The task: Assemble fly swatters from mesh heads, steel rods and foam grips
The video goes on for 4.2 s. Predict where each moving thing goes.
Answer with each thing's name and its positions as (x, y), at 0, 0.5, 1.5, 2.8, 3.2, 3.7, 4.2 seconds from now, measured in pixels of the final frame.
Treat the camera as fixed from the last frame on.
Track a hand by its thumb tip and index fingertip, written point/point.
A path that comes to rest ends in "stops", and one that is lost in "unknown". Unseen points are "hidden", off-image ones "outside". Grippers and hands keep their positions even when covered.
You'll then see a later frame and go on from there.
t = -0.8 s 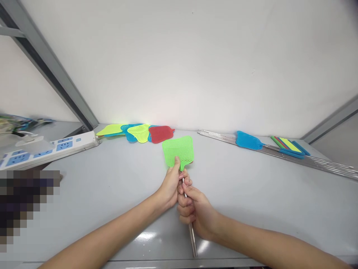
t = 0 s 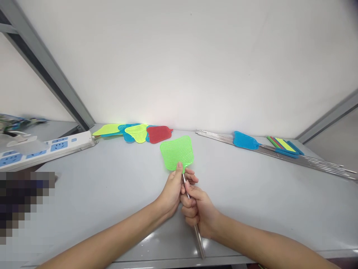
green mesh swatter head: (177, 152) (177, 153) (167, 140) (208, 157) stops
steel rod: (192, 214) (196, 217) (188, 196) (179, 213) (179, 213) (179, 215) (179, 217)
left hand: (183, 163)/(193, 173) (182, 166)/(194, 182) (181, 161)/(189, 168) (194, 180)/(194, 194) (196, 181)/(193, 196) (200, 184)/(192, 195) (196, 182)/(194, 196)
right hand: (187, 181)/(187, 193) (188, 182)/(188, 195) (197, 172)/(189, 180) (203, 162)/(203, 166) (202, 163)/(206, 169) (202, 165)/(207, 172) (202, 165)/(207, 173)

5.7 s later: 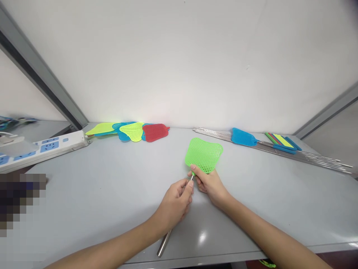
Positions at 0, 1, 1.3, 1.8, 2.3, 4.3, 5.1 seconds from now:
green mesh swatter head: (204, 155) (206, 157) (206, 157) (206, 155) (202, 151) (195, 148) (195, 147)
steel rod: (176, 215) (176, 216) (176, 215) (176, 215) (178, 211) (178, 190) (178, 192)
green foam grip: (271, 138) (271, 138) (271, 138) (271, 138) (271, 138) hidden (269, 117)
left hand: (194, 182)/(192, 194) (197, 183)/(193, 195) (196, 182)/(194, 194) (195, 181)/(196, 192) (194, 179)/(195, 188) (185, 173)/(189, 182) (185, 172)/(190, 181)
right hand: (193, 165)/(191, 174) (190, 169)/(194, 178) (189, 170)/(194, 180) (191, 167)/(191, 178) (210, 152)/(208, 162) unknown

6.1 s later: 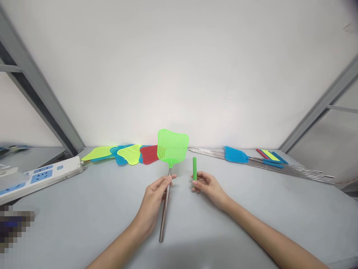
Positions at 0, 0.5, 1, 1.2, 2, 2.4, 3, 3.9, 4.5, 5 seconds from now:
green mesh swatter head: (173, 146) (180, 151) (169, 147) (172, 147) (148, 141) (124, 149) (121, 160) (121, 169) (118, 167) (112, 161)
steel rod: (166, 204) (162, 208) (160, 205) (161, 204) (169, 194) (166, 179) (164, 171) (163, 174) stops
green foam grip: (195, 171) (194, 181) (192, 187) (191, 188) (187, 188) (191, 182) (198, 183) (197, 183) (196, 185) (194, 186)
left hand: (172, 178)/(176, 183) (174, 178)/(173, 170) (168, 176)/(169, 172) (168, 176)/(169, 173) (159, 167)/(164, 167) (150, 164)/(154, 165) (144, 165)/(146, 164) (143, 169)/(144, 168) stops
right hand: (194, 182)/(192, 179) (193, 192)/(189, 189) (191, 200)/(187, 196) (190, 201)/(187, 198) (195, 193)/(187, 198) (199, 187)/(191, 188) (203, 185)/(196, 189) (204, 185)/(196, 189) (203, 186)/(196, 191) (201, 186)/(194, 193)

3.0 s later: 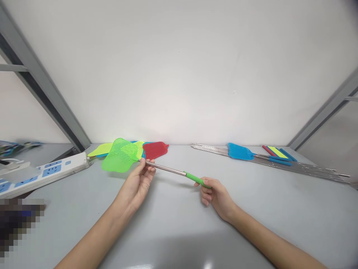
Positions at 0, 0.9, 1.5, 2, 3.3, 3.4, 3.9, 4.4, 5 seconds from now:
green mesh swatter head: (122, 155) (123, 164) (120, 162) (113, 157) (136, 147) (141, 146) (150, 144) (154, 144) (150, 146)
steel rod: (165, 167) (164, 170) (164, 171) (163, 171) (166, 177) (166, 178) (170, 184) stops
green foam grip: (197, 180) (197, 179) (196, 182) (193, 183) (188, 200) (187, 206) (187, 222) (187, 224) (188, 220)
left hand: (145, 161)/(147, 160) (144, 165)/(146, 164) (144, 164)/(144, 164) (143, 163)/(145, 163) (158, 163)/(162, 166) (159, 164)/(163, 167) (167, 168)/(169, 172) (169, 170)/(173, 170) (168, 171)/(170, 173)
right hand: (204, 182)/(197, 185) (206, 181)/(198, 186) (204, 183)/(197, 188) (202, 183)/(195, 189) (194, 199)/(186, 212) (191, 206)/(184, 220) (188, 228)/(184, 237) (188, 230)/(184, 239) (188, 221)/(185, 231)

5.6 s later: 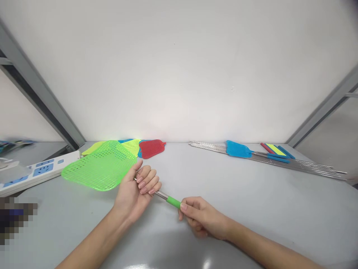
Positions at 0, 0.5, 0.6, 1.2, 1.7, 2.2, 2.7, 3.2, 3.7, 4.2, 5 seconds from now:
green mesh swatter head: (103, 166) (108, 175) (108, 177) (111, 184) (111, 187) (111, 183) (122, 171) (123, 177) (123, 180) stops
steel rod: (158, 194) (160, 202) (161, 202) (165, 209) (164, 204) (162, 198) (161, 194) (163, 200) (164, 202) (165, 204) (167, 204)
green foam grip: (180, 206) (179, 212) (178, 212) (179, 215) (178, 216) (176, 214) (178, 206) (177, 210) stops
left hand: (146, 163)/(137, 182) (148, 173)/(141, 192) (149, 174)/(142, 194) (151, 180)/(147, 199) (153, 182)/(149, 202) (154, 180)/(150, 199) (151, 167)/(144, 180) (150, 172)/(146, 189) (153, 176)/(146, 192) (153, 180)/(146, 195) (155, 179)/(148, 195)
right hand: (182, 206)/(182, 220) (182, 210)/(186, 226) (183, 211)/(186, 227) (182, 214)/(188, 232) (181, 214)/(189, 232) (180, 213)/(186, 230) (183, 203)/(187, 221) (181, 207)/(186, 227) (181, 207)/(186, 227) (181, 209)/(186, 228) (182, 207)/(188, 226)

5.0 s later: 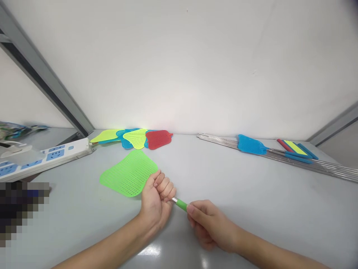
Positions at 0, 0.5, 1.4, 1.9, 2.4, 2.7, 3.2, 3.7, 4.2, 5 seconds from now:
green mesh swatter head: (130, 173) (133, 174) (152, 150) (134, 179) (146, 184) (149, 185) (149, 186) (144, 192) (142, 184) (138, 196)
steel rod: (173, 199) (173, 198) (177, 174) (176, 186) (184, 185) (186, 187) (186, 187) (183, 190) (188, 192) (187, 200)
green foam grip: (185, 207) (185, 207) (200, 201) (198, 191) (203, 188) (203, 189) (203, 190) (202, 191) (205, 193) (203, 199)
left hand: (161, 172)/(154, 188) (162, 172)/(155, 187) (134, 144)/(149, 139) (142, 157)/(151, 155) (158, 169)/(161, 170) (160, 171)/(162, 175) (159, 172)/(162, 172) (151, 157)/(150, 151) (184, 197)/(181, 201) (179, 200)/(175, 211)
right hand: (189, 203)/(195, 223) (188, 203)/(195, 221) (197, 191)/(195, 207) (202, 192)/(196, 198) (207, 187)/(203, 196) (207, 187)/(205, 197) (207, 188)/(205, 198) (208, 190)/(203, 200) (210, 190)/(205, 201) (208, 196)/(207, 210)

